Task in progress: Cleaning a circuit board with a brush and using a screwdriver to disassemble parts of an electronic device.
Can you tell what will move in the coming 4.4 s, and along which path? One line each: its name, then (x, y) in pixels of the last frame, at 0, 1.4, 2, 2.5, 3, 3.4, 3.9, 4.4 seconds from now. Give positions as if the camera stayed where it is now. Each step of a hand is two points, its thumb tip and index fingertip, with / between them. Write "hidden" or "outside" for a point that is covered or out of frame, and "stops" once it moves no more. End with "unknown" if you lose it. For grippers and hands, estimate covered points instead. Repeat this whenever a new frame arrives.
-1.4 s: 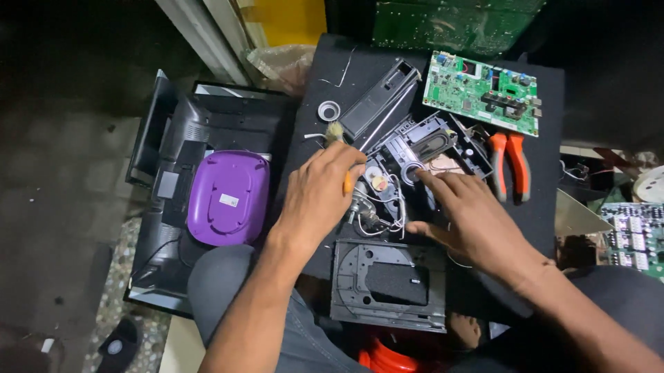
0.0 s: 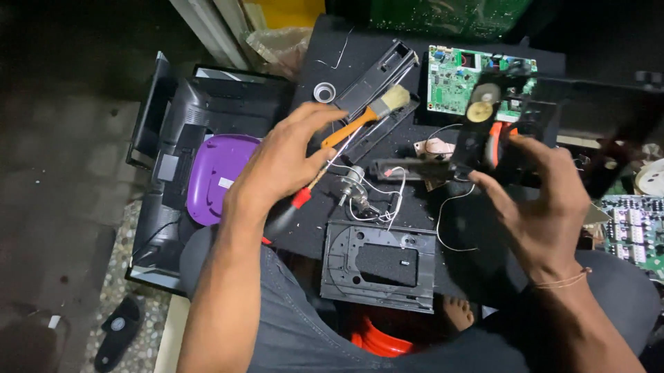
red and black handled screwdriver: (320, 174) (313, 216) (295, 153) (295, 152) (281, 199) (259, 236) (250, 254) (258, 237)
black plastic disc drive chassis with gears: (545, 130) (461, 170) (456, 185) (470, 200) (459, 216) (455, 219) stops
left hand: (328, 158)/(343, 118) (282, 235)/(323, 226) (335, 153)/(306, 138) (359, 113)/(357, 139) (403, 139)/(402, 169) (391, 155)/(400, 191) (390, 162)/(399, 194) (390, 156)/(394, 188)
right hand: (473, 178)/(515, 139) (431, 209)/(448, 170) (435, 153)/(454, 129) (468, 167)/(481, 143) (449, 193)/(457, 153) (444, 207)/(453, 153) stops

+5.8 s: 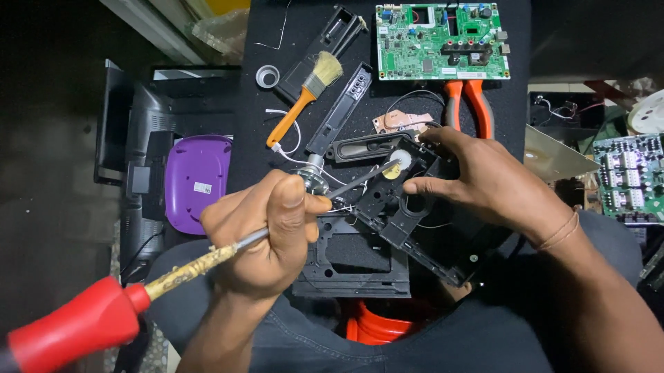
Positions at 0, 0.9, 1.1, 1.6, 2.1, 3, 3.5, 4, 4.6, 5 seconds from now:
red and black handled screwdriver: (161, 285) (185, 266) (193, 261) (204, 259) (227, 250) outside (372, 25) (379, 32) (369, 34) (389, 40)
left hand: (295, 181)/(314, 214) (308, 173)/(327, 202) (313, 170)/(327, 196) (322, 167)/(334, 193) (328, 168)/(337, 187) (391, 52)/(388, 45) (394, 68)/(394, 61) (401, 65)/(388, 68) (400, 63)/(376, 76) (415, 82)/(409, 42)
right hand: (408, 196)/(428, 137) (409, 195)/(421, 141) (410, 193)/(421, 141) (412, 195)/(422, 141) (404, 185)/(404, 150) (399, 174)/(385, 160) (396, 172)/(391, 163) (398, 172)/(384, 159) (396, 171)/(382, 156) (414, 175)/(390, 164)

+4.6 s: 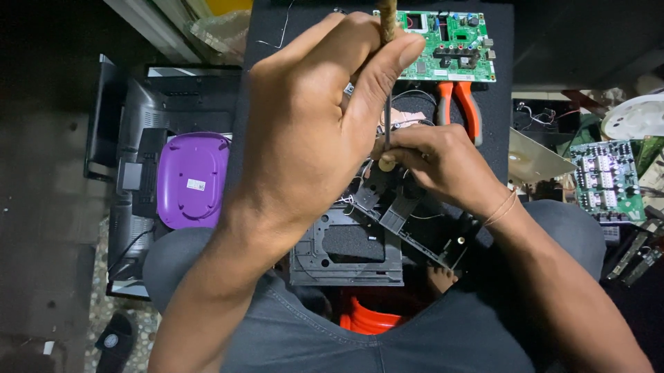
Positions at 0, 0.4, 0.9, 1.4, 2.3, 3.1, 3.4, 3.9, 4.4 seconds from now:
red and black handled screwdriver: (388, 21) (406, 26) (441, 34) (471, 54) (458, 48) (470, 52) (441, 43) (470, 50) (455, 54)
black plastic disc drive chassis with gears: (415, 205) (415, 204) (417, 203) (428, 206) (429, 204) (434, 202) (429, 202) (433, 203) (426, 204)
left hand: (415, 46)/(391, 59) (426, 64)/(423, 29) (464, 74)/(438, 71) (496, 84)/(452, 65) (469, 82)/(472, 34) (467, 95)/(485, 42) (459, 75)/(446, 62) (469, 85)/(477, 30) (474, 86)/(448, 82)
right hand: (392, 162)/(380, 147) (408, 166)/(387, 154) (403, 168)/(389, 156) (430, 160)/(424, 148) (426, 149)/(431, 151) (424, 150)/(430, 154) (398, 147)/(399, 136) (422, 146)/(408, 141) (407, 152)/(406, 146)

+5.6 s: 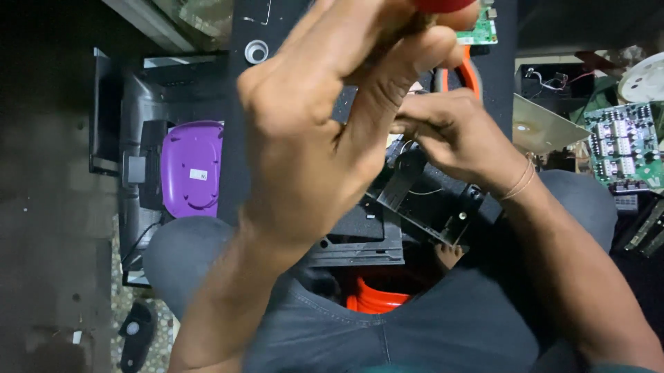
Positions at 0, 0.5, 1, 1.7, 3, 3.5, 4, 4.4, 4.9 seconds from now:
red and black handled screwdriver: (420, 23) (395, 3) (399, 7) (386, 2) outside (397, 37) outside outside outside
left hand: (445, 43)/outside (424, 61)/(402, 21) (422, 49)/(401, 11) (410, 50)/(383, 15) (388, 4)/outside outside (477, 25)/outside (454, 29)/outside outside
right hand: (418, 140)/(379, 112) (396, 135)/(382, 122) (394, 134)/(390, 129) (393, 136)/(377, 129) (393, 134)/(374, 125) (407, 132)/(380, 129) (405, 129)/(393, 112) (409, 119)/(390, 101) (398, 111)/(382, 109)

